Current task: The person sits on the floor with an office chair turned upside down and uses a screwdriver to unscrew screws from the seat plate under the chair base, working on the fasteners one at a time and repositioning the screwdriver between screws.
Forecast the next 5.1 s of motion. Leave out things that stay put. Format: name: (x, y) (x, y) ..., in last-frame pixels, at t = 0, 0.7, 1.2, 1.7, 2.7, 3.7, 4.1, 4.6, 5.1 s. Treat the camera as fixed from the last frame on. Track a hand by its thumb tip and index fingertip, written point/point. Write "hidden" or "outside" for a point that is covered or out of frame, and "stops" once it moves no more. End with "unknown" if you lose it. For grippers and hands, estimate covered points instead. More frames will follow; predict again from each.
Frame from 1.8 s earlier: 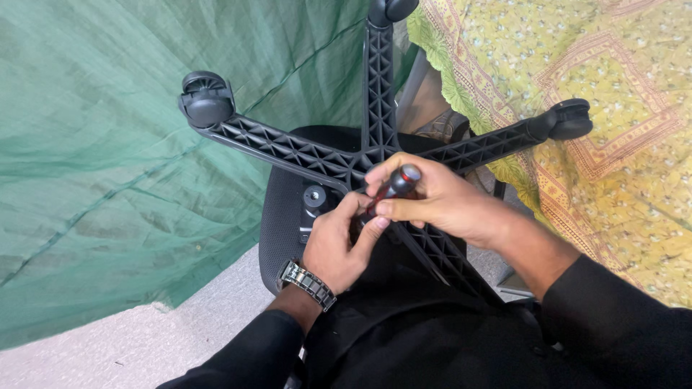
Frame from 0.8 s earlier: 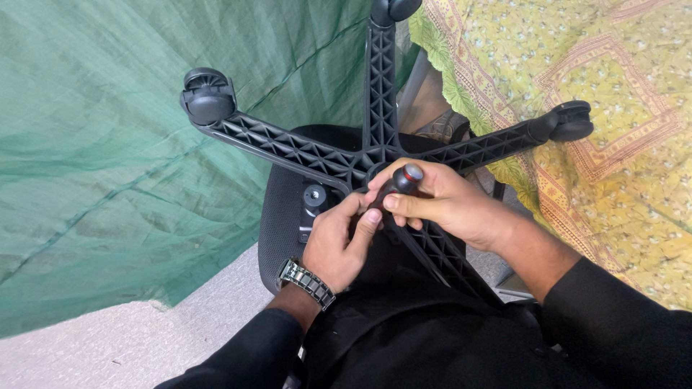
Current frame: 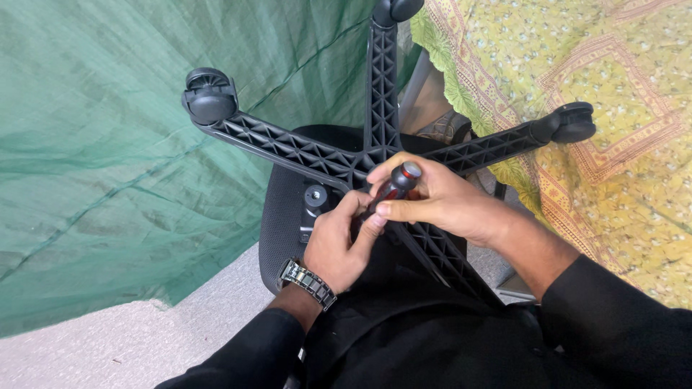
right hand: (385, 212)/(377, 186) (374, 201)/(374, 189) (372, 198)/(385, 185) (372, 206)/(383, 187) (380, 204)/(386, 189) (393, 200)/(378, 176) (389, 206)/(381, 180) stops

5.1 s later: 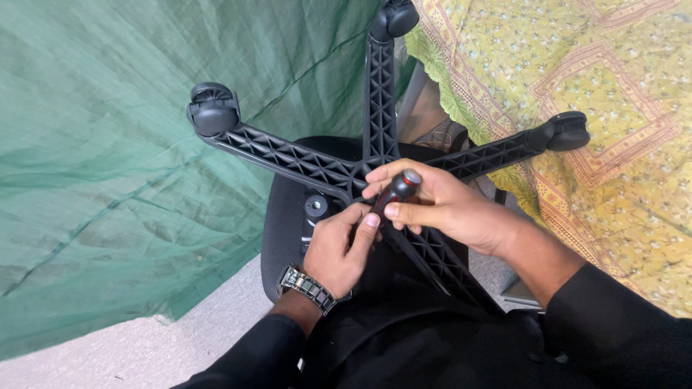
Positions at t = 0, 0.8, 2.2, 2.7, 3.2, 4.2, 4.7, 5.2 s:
left hand: (375, 216)/(375, 227) (378, 217)/(376, 227) (385, 224)/(375, 214) (386, 228)/(375, 214) (384, 226)/(375, 218) (386, 223)/(377, 224) (383, 222)/(378, 222) (378, 213)/(377, 224)
right hand: (388, 213)/(372, 186) (370, 204)/(394, 200) (381, 205)/(385, 194) (384, 207)/(384, 194) (380, 208)/(392, 194) (376, 205)/(391, 195) (382, 200)/(393, 194) (375, 205)/(387, 199)

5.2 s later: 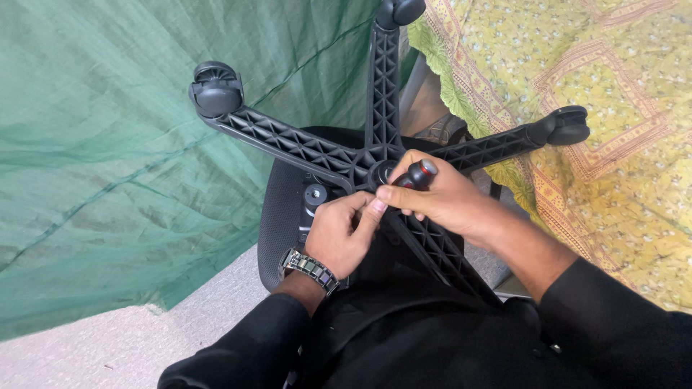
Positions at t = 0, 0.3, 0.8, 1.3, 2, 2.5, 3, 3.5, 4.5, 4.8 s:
black and red screwdriver: (401, 185) (396, 182) (389, 184) (391, 185) (385, 186) (386, 188) (387, 189) (390, 189) (430, 185) (445, 193)
black five-legged chair base with casters: (382, 172) (382, 172) (382, 172) (382, 172) (382, 172) (382, 172) (382, 172) (382, 172) (402, 168) (410, 162)
left hand: (382, 200)/(380, 212) (381, 202)/(379, 207) (385, 207)/(376, 198) (385, 209)/(379, 199) (385, 205)/(380, 197) (385, 204)/(382, 196) (386, 206)/(379, 198) (395, 213)/(385, 207) (364, 243)/(345, 222) (387, 239)/(359, 224)
right hand: (380, 193)/(391, 188) (375, 197)/(395, 189) (377, 192)/(387, 180) (374, 193)/(387, 180) (394, 191)/(382, 178) (390, 195)/(383, 185) (384, 199)/(377, 187) (384, 198)/(376, 190) (416, 197)/(416, 187) (431, 205)/(431, 196)

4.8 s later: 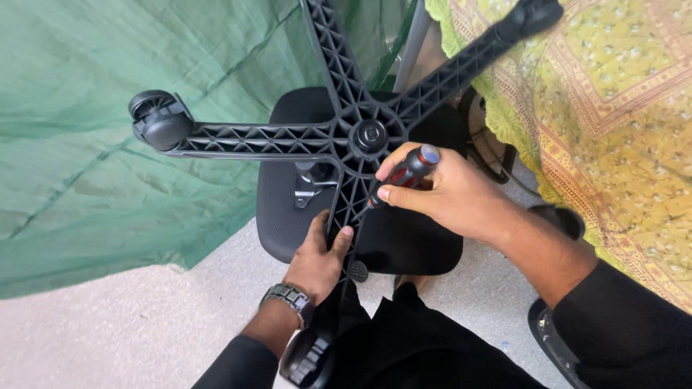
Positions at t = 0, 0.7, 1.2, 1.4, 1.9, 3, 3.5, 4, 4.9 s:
black and red screwdriver: (398, 179) (425, 177) (440, 162) (420, 143) (373, 159) (367, 155) (352, 170) (346, 165) (343, 163)
black five-legged chair base with casters: (368, 137) (336, 144) (346, 154) (336, 159) stops
left hand: (348, 227)/(323, 210) (356, 245)/(352, 213) (330, 248)/(311, 204) (342, 235)/(322, 191) (335, 202)/(332, 189) (345, 202)/(332, 193) (347, 197)/(334, 195) (346, 198)/(338, 187) (340, 189)/(332, 172)
right hand: (382, 196)/(384, 183) (410, 193)/(412, 181) (416, 173)/(424, 168) (405, 150)/(404, 146) (355, 172)/(354, 160) (352, 166)/(353, 155) (340, 195)/(343, 168) (339, 185)/(328, 154) (332, 190)/(331, 161)

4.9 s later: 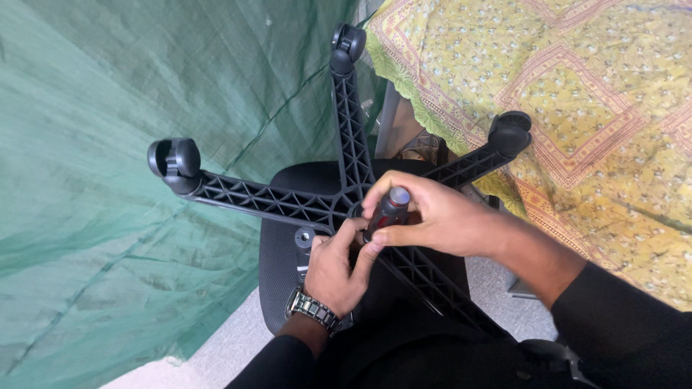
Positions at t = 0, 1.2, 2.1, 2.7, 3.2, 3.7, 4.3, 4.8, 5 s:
left hand: (380, 241)/(370, 226) (376, 247)/(370, 229) (381, 250)/(370, 230) (379, 241)/(369, 232) (383, 241)/(374, 228) (383, 240)/(371, 236) (382, 243)/(373, 229) (382, 243)/(373, 234) (391, 253)/(372, 228)
right hand: (377, 242)/(372, 217) (378, 236)/(371, 211) (367, 236)/(381, 214) (369, 233)/(384, 209) (370, 234)/(381, 216) (374, 236)/(391, 213) (387, 238)/(374, 214) (383, 241)/(372, 221) (372, 233)/(383, 219)

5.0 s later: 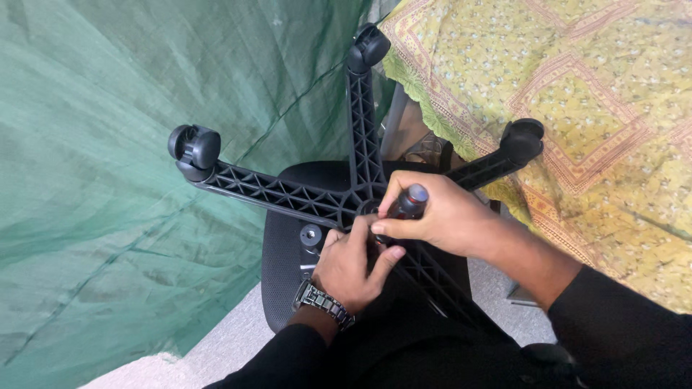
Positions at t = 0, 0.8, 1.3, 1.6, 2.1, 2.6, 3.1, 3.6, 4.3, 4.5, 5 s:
left hand: (395, 252)/(376, 226) (382, 240)/(378, 228) (383, 241)/(375, 227) (388, 245)/(377, 225) (390, 241)/(377, 225) (388, 240)/(374, 222) (389, 241)/(375, 221) (391, 240)/(373, 219) (385, 237)/(374, 226) (390, 243)/(375, 220) (394, 244)/(383, 225)
right hand: (378, 231)/(388, 217) (391, 236)/(376, 216) (391, 234)/(378, 204) (377, 233)/(401, 209) (373, 229)/(392, 213) (377, 230)/(394, 214) (379, 229)/(398, 210) (377, 231)/(398, 210) (393, 229)/(378, 206) (389, 232)/(382, 207) (388, 225)/(399, 203)

